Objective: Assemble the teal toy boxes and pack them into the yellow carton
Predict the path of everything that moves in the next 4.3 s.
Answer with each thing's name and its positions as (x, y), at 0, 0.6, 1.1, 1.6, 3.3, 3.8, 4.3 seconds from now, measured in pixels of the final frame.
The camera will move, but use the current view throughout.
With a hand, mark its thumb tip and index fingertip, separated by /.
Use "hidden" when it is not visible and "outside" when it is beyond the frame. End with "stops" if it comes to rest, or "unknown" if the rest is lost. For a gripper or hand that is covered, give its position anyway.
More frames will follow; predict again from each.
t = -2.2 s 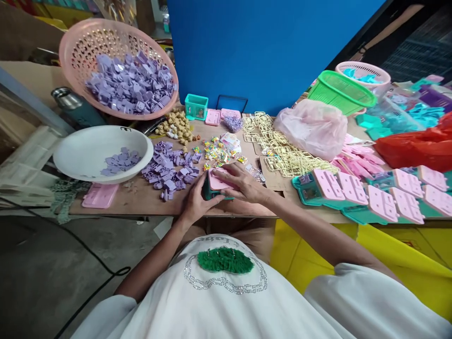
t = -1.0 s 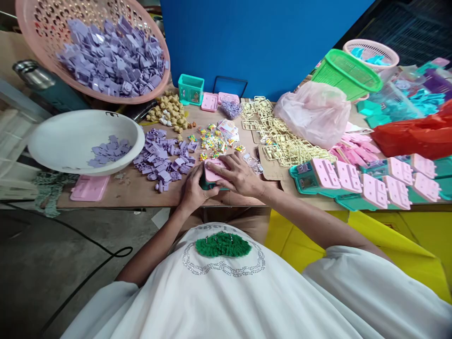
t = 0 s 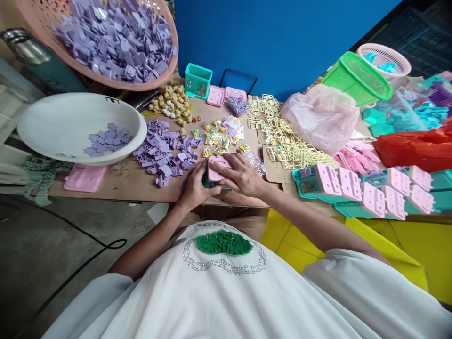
teal toy box with pink lid: (217, 173) (222, 175) (224, 187) (243, 178) (425, 197) stops
teal toy box without lid: (198, 81) (198, 81) (198, 81) (198, 81) (198, 81) (197, 80) (225, 107)
left hand: (220, 185)/(214, 159) (221, 181)/(215, 160) (226, 210)/(221, 183) unknown
right hand: (219, 184)/(208, 165) (230, 192)/(226, 156) (239, 219)/(233, 169) (251, 198)/(269, 163) (416, 144)/outside (206, 83)/(205, 77) (232, 96)/(229, 106)

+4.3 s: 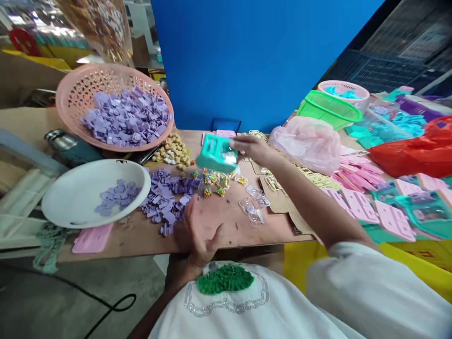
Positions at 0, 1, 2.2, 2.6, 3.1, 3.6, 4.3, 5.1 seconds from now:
teal toy box without lid: (218, 153) (218, 215) (229, 240) (226, 225) (225, 217) (224, 216) (221, 216) (219, 212)
purple plastic door piece: hidden hidden (219, 219) (218, 210) (216, 206) hidden hidden hidden
left hand: (225, 226)/(191, 198) (216, 227)/(209, 207) (232, 229)/(221, 198) (217, 219)/(206, 188) (225, 225)/(212, 197) (223, 222)/(216, 210) (217, 229)/(206, 208) (218, 229)/(206, 207)
right hand: (221, 145)/(221, 151) (195, 184)/(197, 185) (230, 235)/(214, 222) (223, 216)/(214, 200) (218, 209)/(211, 203) (219, 212)/(208, 205) (221, 213)/(207, 217) (218, 211)/(214, 223)

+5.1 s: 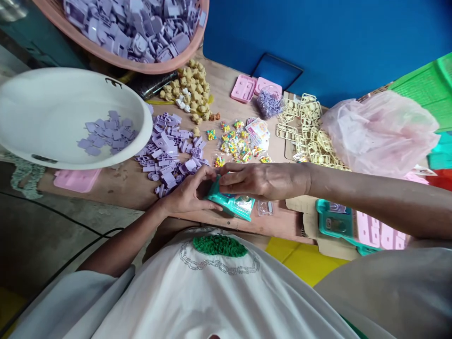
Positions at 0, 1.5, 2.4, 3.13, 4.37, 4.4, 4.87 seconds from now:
teal toy box without lid: (232, 198) (231, 201) (234, 200) (237, 207) (242, 223) stops
purple plastic door piece: hidden hidden (232, 196) (234, 208) (230, 227) stops
left hand: (222, 212)/(214, 181) (222, 210)/(217, 177) (230, 214)/(220, 182) (231, 220)/(222, 180) (228, 234)/(220, 191) (227, 234)/(221, 191) (229, 235)/(228, 201)
right hand: (232, 198)/(221, 207) (227, 194)/(219, 194) (236, 205)/(226, 190) (236, 214)/(235, 196) (233, 243)/(266, 194) stops

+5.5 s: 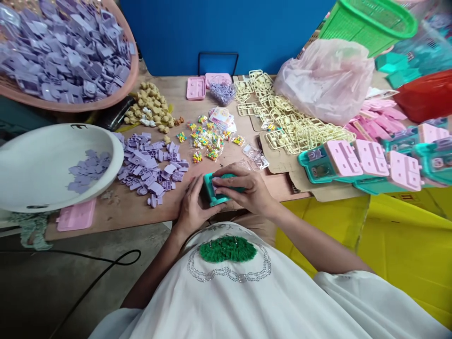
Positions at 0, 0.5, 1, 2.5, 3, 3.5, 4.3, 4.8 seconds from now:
teal toy box without lid: (222, 188) (221, 186) (221, 187) (232, 198) (230, 197) (231, 198) (229, 185) (226, 184)
purple plastic door piece: (215, 185) (213, 181) (212, 183) (224, 202) (222, 201) (223, 202) (222, 180) (220, 180)
left hand: (224, 204)/(207, 174) (222, 203)/(208, 173) (222, 203)/(209, 173) (223, 207)/(217, 188) (222, 207)/(218, 186) (222, 208)/(218, 188) (220, 188)/(214, 166) (228, 198)/(212, 166)
right hand: (218, 193)/(208, 185) (217, 190)/(206, 184) (217, 189)/(205, 187) (226, 208)/(240, 179) (227, 208)/(224, 196) (226, 204)/(241, 173) (228, 186)/(232, 164) (222, 186)/(214, 183)

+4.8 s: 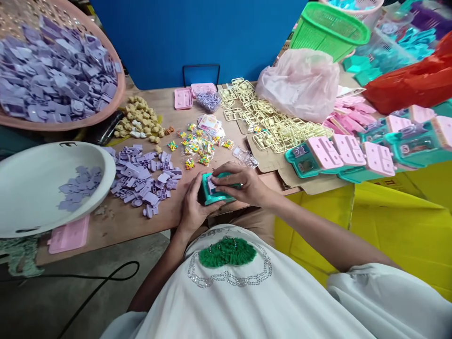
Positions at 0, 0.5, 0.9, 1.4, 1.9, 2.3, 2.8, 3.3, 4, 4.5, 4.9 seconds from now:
purple plastic door piece: (212, 185) (210, 189) (231, 169) (219, 177) (212, 186) (210, 186) hidden hidden hidden (214, 187) (211, 187)
left hand: (222, 201)/(204, 172) (224, 201)/(205, 172) (219, 198)/(206, 172) (218, 199)/(205, 168) (222, 204)/(205, 173) (221, 208)/(208, 172) (218, 212)/(209, 172) (218, 214)/(211, 176) (218, 212)/(208, 172) (218, 207)/(207, 173) (219, 207)/(201, 174)
right hand: (214, 190)/(207, 188) (210, 194)/(202, 185) (235, 169)/(227, 157) (224, 178)/(217, 167) (216, 187)/(205, 183) (217, 189)/(203, 186) (214, 191)/(205, 195) (211, 189)/(209, 201) (218, 190)/(202, 195) (225, 197)/(210, 185) (233, 188)/(234, 159)

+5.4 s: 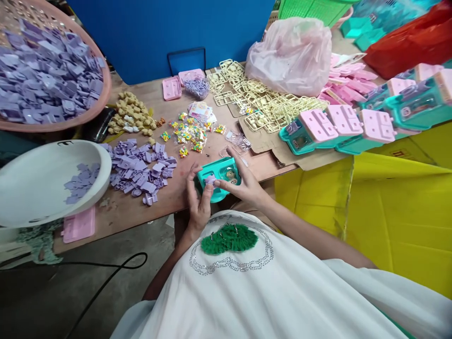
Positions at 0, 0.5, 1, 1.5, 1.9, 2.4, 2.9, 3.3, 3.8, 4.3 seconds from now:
teal toy box without lid: (220, 179) (215, 170) (211, 166) (212, 166) (212, 165) (212, 166) (213, 167) (209, 171) stops
purple plastic door piece: (210, 182) (206, 168) (200, 161) (202, 162) (202, 162) (203, 162) (204, 164) stops
left hand: (208, 183)/(201, 168) (203, 177)/(194, 159) (206, 174)/(187, 158) (207, 176)/(188, 160) (206, 175)/(187, 159) (207, 175)/(189, 159) (210, 175)/(187, 158) (219, 177)/(193, 163) (220, 177)/(194, 163) (221, 178)/(190, 158)
right hand: (213, 183)/(223, 148) (211, 172)/(220, 145) (202, 72)/(198, 71) (193, 87)/(197, 83) (196, 77)/(200, 77) (192, 74)/(195, 73) (187, 75)/(192, 78) (199, 166)/(198, 167) (204, 161)/(204, 166) (190, 164)/(194, 169)

